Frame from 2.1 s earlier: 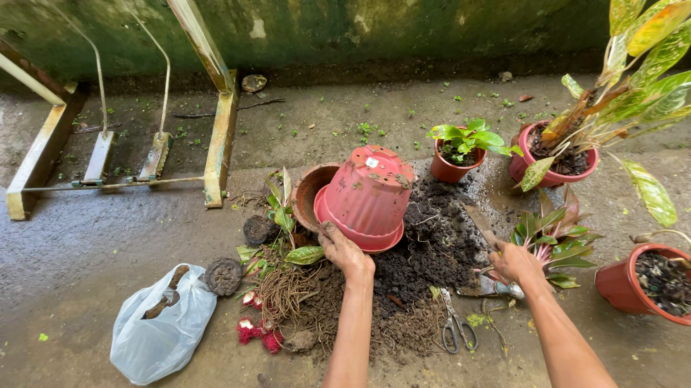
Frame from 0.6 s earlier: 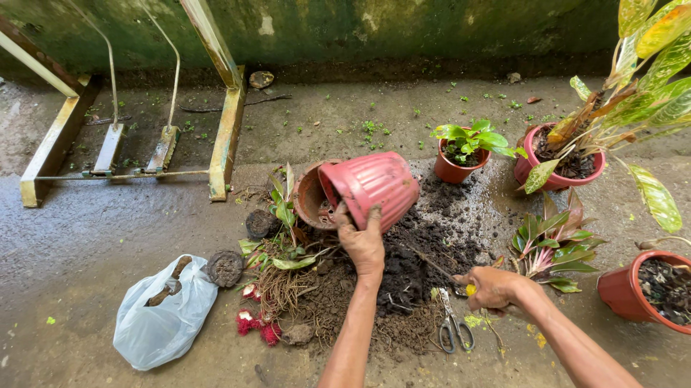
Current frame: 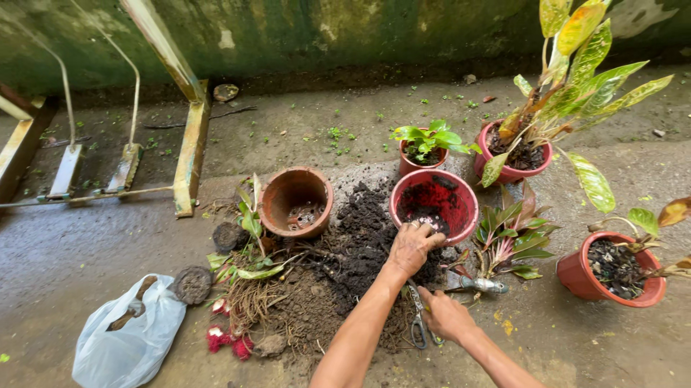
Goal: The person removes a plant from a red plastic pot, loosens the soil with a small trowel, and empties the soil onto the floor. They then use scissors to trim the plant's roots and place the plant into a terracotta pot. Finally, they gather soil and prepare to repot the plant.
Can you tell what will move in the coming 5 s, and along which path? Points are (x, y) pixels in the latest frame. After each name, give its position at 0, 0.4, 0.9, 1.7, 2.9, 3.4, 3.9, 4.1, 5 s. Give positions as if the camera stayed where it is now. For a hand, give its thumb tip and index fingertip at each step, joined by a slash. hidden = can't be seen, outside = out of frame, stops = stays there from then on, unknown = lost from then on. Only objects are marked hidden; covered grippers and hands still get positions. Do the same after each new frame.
empty red plastic pot: (434, 207) (441, 217) (481, 201) stops
long garden knife with yellow band: (410, 286) (413, 284) (410, 249) (385, 214) (431, 277) (421, 309) (437, 294) (425, 309) (473, 261)
pile of dark soil: (365, 235) (365, 235) (371, 230) (369, 231) (388, 245) (384, 250) (380, 257) (374, 260) (382, 263)
left hand: (426, 241)/(442, 237) (432, 247)/(439, 245) (364, 214)/(347, 205) (366, 228)/(347, 208) (398, 240)/(398, 235) (376, 254)/(374, 247) (366, 250)/(361, 244) (386, 243)/(388, 233) (455, 266)/(458, 262)
right hand: (427, 313)/(422, 285) (419, 304)/(422, 279) (416, 271)/(422, 247) (385, 228)/(394, 213) (435, 298)/(440, 284) (420, 319)/(417, 298) (437, 320)/(442, 300) (427, 334)/(430, 311) (484, 292)/(486, 270)

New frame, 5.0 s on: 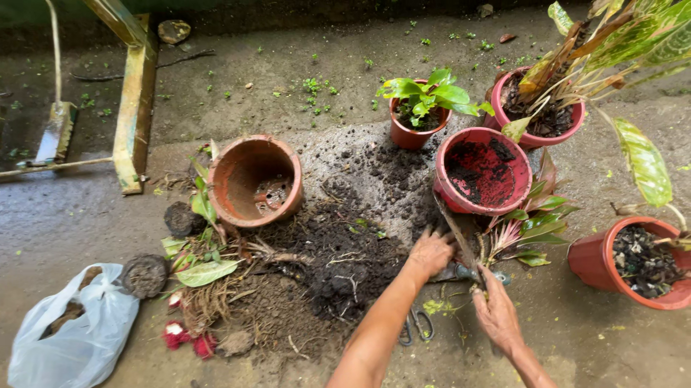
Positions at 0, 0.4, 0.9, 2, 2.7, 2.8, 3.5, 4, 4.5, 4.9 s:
long garden knife with yellow band: (468, 253) (463, 250) (435, 217) (392, 317) (356, 308) (355, 312) (373, 292) (332, 299) (350, 307) (346, 281)
single-leaf plant with root ball: (308, 263) (308, 263) (308, 263) (308, 263) (294, 276) (294, 279) (314, 266) (294, 261) stops
pile of dark soil: (362, 250) (353, 246) (378, 243) (333, 318) stops
left hand: (447, 254)/(450, 247) (428, 234)/(438, 230) (367, 190)/(365, 181) (320, 264)/(329, 248) (301, 275)/(293, 278) (301, 275)/(290, 276) (328, 291)/(322, 273) (302, 285)/(295, 272) (286, 295)/(280, 275) (274, 287)/(274, 278)
right hand: (477, 291)/(481, 264) (470, 283)/(477, 260) (438, 232)/(440, 211) (395, 334)/(386, 307) (374, 343)/(368, 306) (372, 348)/(365, 311) (399, 321)/(396, 293) (337, 324)/(342, 304) (360, 348)/(360, 304) (355, 324)/(361, 282)

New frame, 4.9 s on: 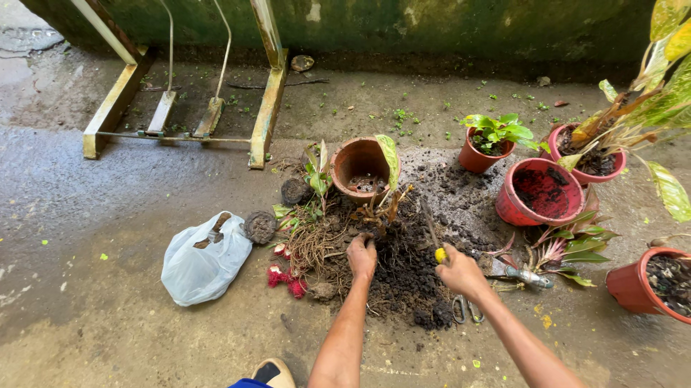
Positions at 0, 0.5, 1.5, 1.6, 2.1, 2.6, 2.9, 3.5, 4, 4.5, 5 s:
long garden knife with yellow band: (435, 237) (435, 261) stops
metal scissors: (465, 306) (465, 306) (471, 284) (476, 282) (456, 249) (425, 237) (427, 228) (423, 227) (420, 225) (446, 225) (426, 221)
single-leaf plant with root ball: (387, 226) (382, 228) (382, 228) (382, 228) (385, 218) (386, 224) (387, 216) (377, 203) (380, 207) (379, 214) (377, 209)
left hand: (371, 238)/(370, 234) (435, 269)/(426, 264) (409, 254)/(405, 255) (407, 254)/(401, 257) (401, 232)/(385, 215) (394, 244)/(389, 243) (396, 238)/(395, 228) (385, 210)/(368, 202) (389, 217)/(375, 211) (387, 226)/(378, 219) (380, 221)/(375, 209)
right hand: (441, 268)/(446, 240) (458, 292)/(454, 286) (473, 301)/(481, 287) (478, 294)/(484, 290) (461, 277)/(467, 245) (420, 255)/(441, 234) (422, 246)/(446, 232) (420, 245)/(439, 227) (412, 239)/(432, 228) (439, 233)/(456, 228) (421, 240)/(439, 225)

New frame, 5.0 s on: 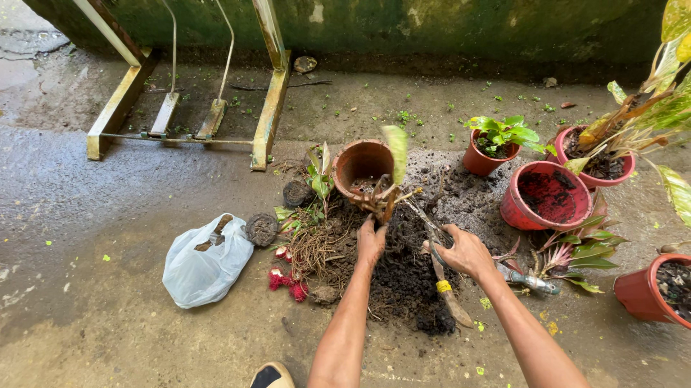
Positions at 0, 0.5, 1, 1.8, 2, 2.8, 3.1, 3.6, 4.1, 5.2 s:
metal scissors: (431, 226) (417, 244) (407, 262) (375, 256) (374, 253) (377, 247) (382, 245) (388, 250) (376, 240) (373, 253)
single-leaf plant with root ball: (381, 213) (375, 222) (373, 220) (362, 209) (365, 210) (364, 217) (361, 217) (361, 212) (361, 213) (363, 207)
left hand: (384, 225)/(379, 214) (377, 228)/(375, 221) (377, 232)/(350, 209) (352, 218)/(357, 216) (356, 227)/(361, 227) (358, 234)/(362, 236) (354, 231)/(357, 229) (342, 231)/(344, 224) (351, 228)/(350, 226) (358, 200)/(357, 191)
right hand: (425, 246)/(444, 230) (413, 264)/(433, 244) (402, 285)/(417, 276) (367, 267)/(372, 263) (365, 260)/(368, 259) (372, 248)/(368, 257) (375, 249)/(373, 257) (390, 259)/(386, 256) (374, 246)/(372, 248) (369, 256)/(368, 260)

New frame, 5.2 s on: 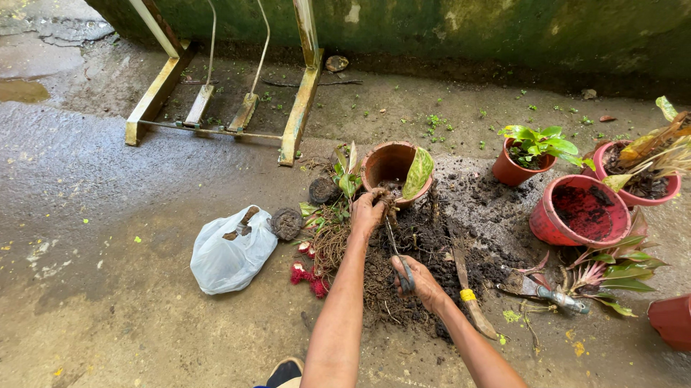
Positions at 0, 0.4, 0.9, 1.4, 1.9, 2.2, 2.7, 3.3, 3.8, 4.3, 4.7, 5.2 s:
metal scissors: (397, 254) (404, 253) (401, 260) (401, 244) (400, 241) (399, 239) (401, 241) (412, 272) (390, 266) (386, 256) (433, 270) (453, 255)
single-leaf plant with root ball: (389, 207) (387, 211) (389, 212) (389, 213) (390, 214) (390, 215) (391, 214) (395, 214) (395, 214) (395, 214) (393, 214) (406, 205)
left hand: (384, 200)/(384, 190) (372, 202)/(373, 206) (375, 207)/(377, 208) (380, 213)/(380, 206) (382, 215)/(385, 204) (384, 214)/(385, 207) (382, 210)/(383, 206) (378, 256)/(379, 257) (335, 230)/(331, 227) (344, 222)/(345, 219) (403, 223)/(383, 211) (411, 214)/(406, 210)
right hand: (394, 257)/(391, 260) (402, 257)/(395, 259) (400, 267)/(395, 267) (397, 248)/(391, 248) (397, 243)/(389, 243) (395, 243)/(389, 242) (396, 246)/(392, 245) (402, 289)/(417, 282) (382, 281)/(395, 268) (378, 265)/(391, 258) (432, 284)/(444, 271) (451, 273)/(462, 264)

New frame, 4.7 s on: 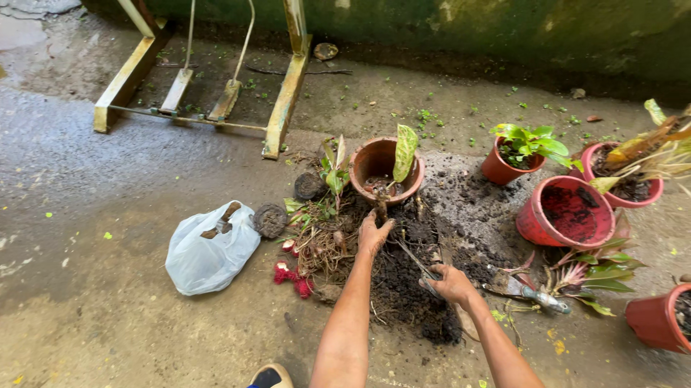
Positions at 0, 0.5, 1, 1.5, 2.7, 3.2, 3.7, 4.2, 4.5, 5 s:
long garden knife with yellow band: (449, 265) (449, 265) (449, 265) (449, 265) (453, 276) (452, 276) (450, 268) (439, 259) (443, 284) (443, 293)
metal scissors: (421, 268) (442, 255) (422, 280) (416, 287) (404, 307) stops
single-leaf plant with root ball: (382, 211) (396, 203) (360, 225) (361, 230) (356, 227) (381, 227) (386, 225) (378, 224) (380, 226) (388, 230)
left hand: (392, 221)/(372, 208) (400, 213)/(395, 208) (372, 232)/(364, 234) (377, 237)/(368, 242) (373, 234)/(358, 231) (394, 244)/(390, 236) (397, 242)/(386, 232) (391, 240)/(378, 232) (394, 243)/(379, 234) (401, 248)/(391, 244)
right hand: (421, 283)/(432, 269) (440, 272)/(450, 263) (423, 295)/(432, 285) (417, 307)/(426, 299) (457, 314)/(458, 289) (447, 311)/(455, 293) (438, 293)/(446, 297) (435, 292)/(445, 287) (450, 324)/(459, 310) (439, 326)/(449, 310)

